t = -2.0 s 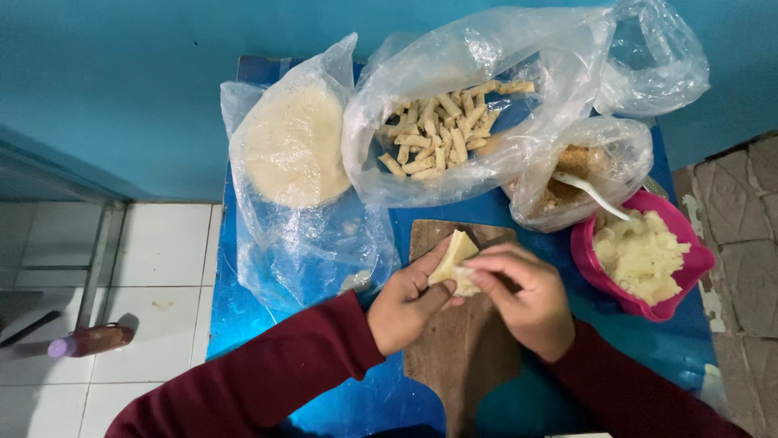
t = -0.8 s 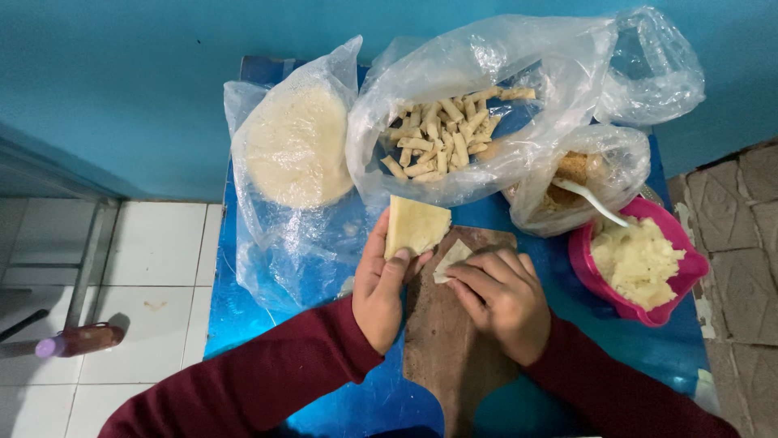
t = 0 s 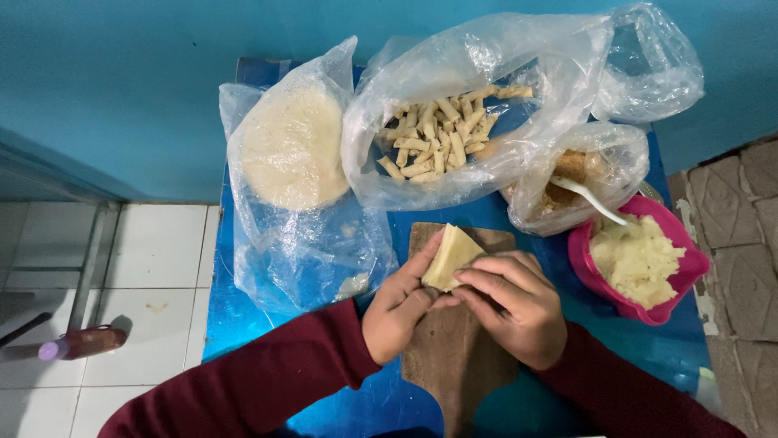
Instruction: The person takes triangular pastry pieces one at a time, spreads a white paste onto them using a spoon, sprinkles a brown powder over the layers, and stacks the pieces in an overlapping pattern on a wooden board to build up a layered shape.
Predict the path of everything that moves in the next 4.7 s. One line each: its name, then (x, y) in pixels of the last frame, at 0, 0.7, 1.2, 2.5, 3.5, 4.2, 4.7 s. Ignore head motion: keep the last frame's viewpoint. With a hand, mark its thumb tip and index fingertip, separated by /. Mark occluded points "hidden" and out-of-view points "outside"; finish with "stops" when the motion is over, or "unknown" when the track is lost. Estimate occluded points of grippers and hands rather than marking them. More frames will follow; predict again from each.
stack of triangular pastry sheets: (452, 257) (435, 249) (419, 230) (421, 229) (429, 240) (455, 269) (447, 268)
left hand: (430, 294)/(443, 232) (425, 266)/(423, 219) (402, 246)/(399, 202) (406, 247)/(401, 206) (417, 259)/(418, 216) (461, 313)/(452, 240) (441, 287)/(439, 237)
right hand: (463, 290)/(463, 274) (482, 279)/(477, 263) (465, 309)/(458, 292) (483, 289)/(474, 254) (480, 283)/(485, 269) (471, 296)/(471, 283) (548, 230)/(529, 229)

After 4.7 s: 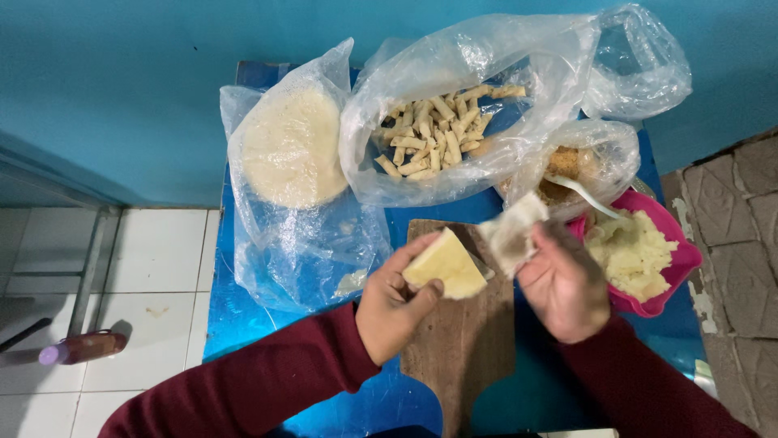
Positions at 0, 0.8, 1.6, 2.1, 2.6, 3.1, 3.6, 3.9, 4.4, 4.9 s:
stack of triangular pastry sheets: (445, 265) (416, 229) (453, 255) (446, 264) (444, 274) (443, 272) (418, 234) (420, 234) (453, 260) (454, 269)
thin triangular pastry sheet: (513, 234) (450, 265) hidden hidden hidden hidden hidden hidden hidden hidden
thin triangular pastry sheet: hidden hidden hidden hidden (454, 267) (473, 267) (452, 270) (453, 272) (457, 297) (457, 297)
left hand: (439, 284)/(437, 235) (405, 252)/(398, 207) (439, 286)/(442, 232) (447, 297)/(442, 230) (442, 299)/(433, 228) (445, 282)/(433, 233) (409, 247)/(401, 207) (410, 248)/(405, 209) (436, 292)/(444, 231) (456, 307)/(452, 239)
right hand: (544, 226)/(526, 226) (462, 296)/(459, 287) (468, 289)/(469, 270) (462, 297)/(463, 283) (469, 290)/(470, 280) (485, 274)/(478, 261) (468, 297)/(463, 285) (468, 312)/(451, 293) (464, 304)/(471, 281) (474, 293)/(474, 281)

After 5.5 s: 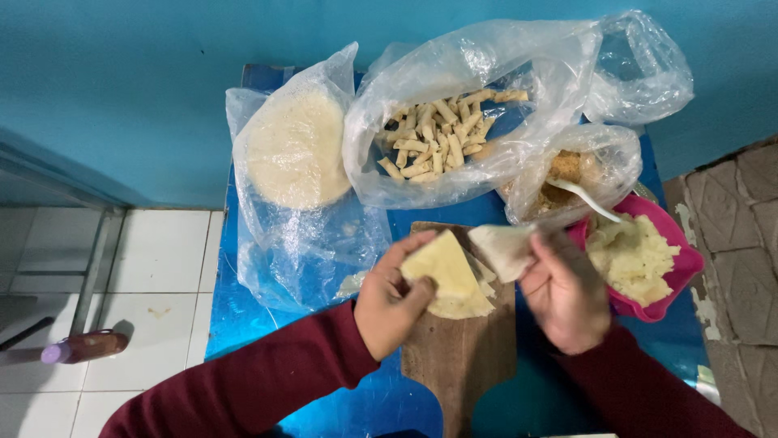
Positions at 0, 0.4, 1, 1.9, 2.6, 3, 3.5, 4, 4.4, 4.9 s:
stack of triangular pastry sheets: (441, 265) (421, 237) (431, 245) (454, 280) (428, 244) (440, 253) (462, 278) (460, 277) (454, 277) (454, 271)
thin triangular pastry sheet: (503, 249) (458, 286) (453, 298) (465, 322) hidden hidden hidden hidden hidden hidden
thin triangular pastry sheet: hidden hidden hidden (474, 277) (453, 307) (449, 311) (460, 331) stops
left hand: (431, 280)/(433, 234) (412, 258)/(406, 214) (419, 275)/(422, 222) (446, 298)/(451, 246) (418, 263)/(419, 221) (429, 279)/(436, 228) (447, 311)/(459, 247) (458, 319)/(456, 250) (458, 310)/(455, 248) (450, 309)/(449, 242)
right hand: (546, 231)/(522, 229) (469, 320)/(470, 312) (447, 343)/(453, 323) (494, 289)/(491, 278) (460, 345)/(462, 335) (451, 356)/(457, 336) (471, 311)/(478, 291) (474, 307)/(474, 293) (475, 305)/(472, 294) (468, 298)/(469, 288)

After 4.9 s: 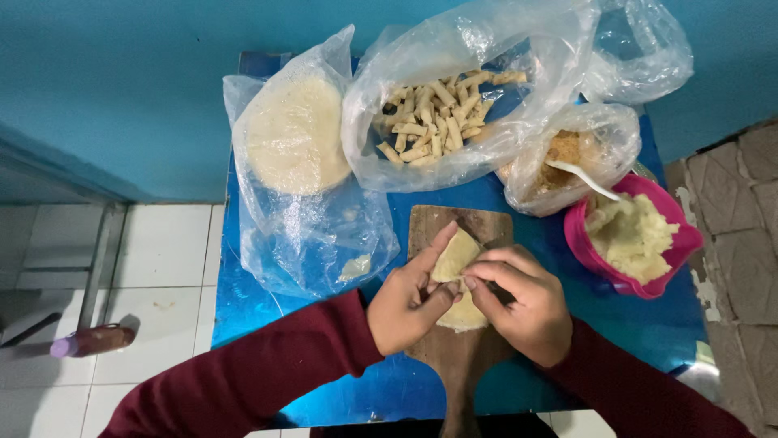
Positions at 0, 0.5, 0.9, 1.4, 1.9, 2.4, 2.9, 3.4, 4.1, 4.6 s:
stack of triangular pastry sheets: (455, 255) (459, 253) (461, 242) (437, 212) stops
thin triangular pastry sheet: hidden (470, 251) (516, 245) (448, 299) (446, 301) (446, 309) (447, 307) (457, 302) (456, 312) (454, 310)
left hand: (452, 293)/(449, 227) (450, 271)/(453, 211) (439, 253)/(450, 205) (422, 230)/(425, 184) stops
right hand: (469, 282)/(470, 272) (495, 255)/(488, 255) (559, 235)/(544, 229) (462, 316)/(463, 309) (440, 316)/(444, 306) (469, 316)/(484, 311) (467, 312)/(478, 302) (485, 297)/(497, 288) (466, 329)/(476, 321) (456, 329)/(460, 322)

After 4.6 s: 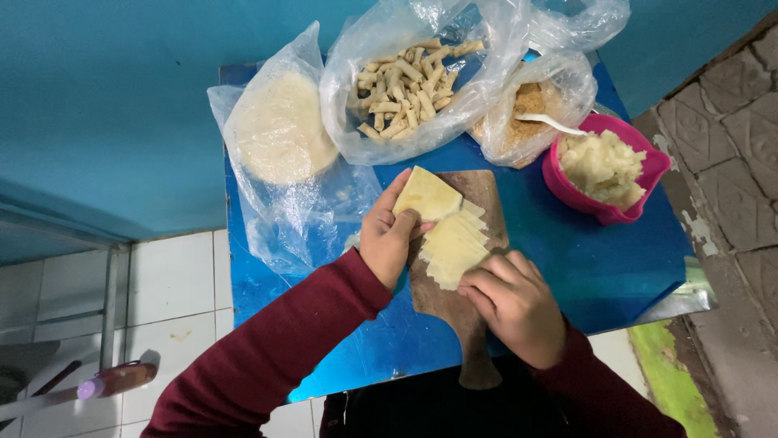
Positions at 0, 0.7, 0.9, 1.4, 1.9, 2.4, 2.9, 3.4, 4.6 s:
stack of triangular pastry sheets: (428, 195) (430, 196) (430, 196) (430, 197) (457, 221) (463, 245) (459, 245) (462, 247) (316, 221)
thin triangular pastry sheet: (453, 260) (454, 264) (461, 269) (461, 269) (471, 279) stops
thin triangular pastry sheet: hidden hidden hidden hidden hidden (475, 246) (477, 254) (513, 239) (473, 292)
left hand: (414, 213)/(410, 171) (416, 213)/(414, 173) (415, 214)/(413, 173) (416, 215)/(414, 175) (446, 239)/(451, 191) (463, 268)/(462, 210) (466, 268)/(466, 221) (458, 254)/(460, 223) (467, 291)/(458, 284)
right hand: (463, 291)/(465, 283) (475, 289)/(474, 281) (487, 263)/(493, 259) (493, 262)/(500, 259) (488, 261)/(494, 244) (491, 261)/(489, 257) (487, 271)/(486, 258) (535, 242)/(529, 235) (484, 297)/(482, 287)

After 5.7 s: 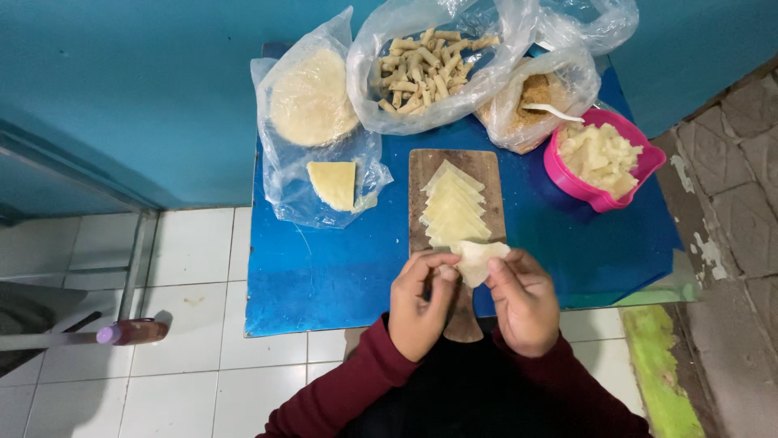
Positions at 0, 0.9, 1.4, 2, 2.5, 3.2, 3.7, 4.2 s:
thin triangular pastry sheet: (478, 260) (466, 269) (488, 262) (484, 264) (484, 264) (505, 245) (458, 233) (455, 229)
small torn pastry scrap: hidden hidden (421, 249) hidden hidden (405, 287) (405, 274) (404, 262)
left hand: (450, 273)/(454, 263) (453, 265)/(449, 249) (421, 255)/(433, 247) (461, 277)/(456, 270) (466, 299)/(457, 291) (401, 285)/(398, 274) (400, 272)/(403, 262) (409, 267)/(409, 251)
right hand: (496, 263)/(495, 256) (490, 279)/(481, 269) (515, 258)/(510, 252) (508, 263)/(504, 257) (507, 260)/(505, 253) (525, 239)/(522, 231) (455, 261)/(452, 248) (445, 259)/(446, 249)

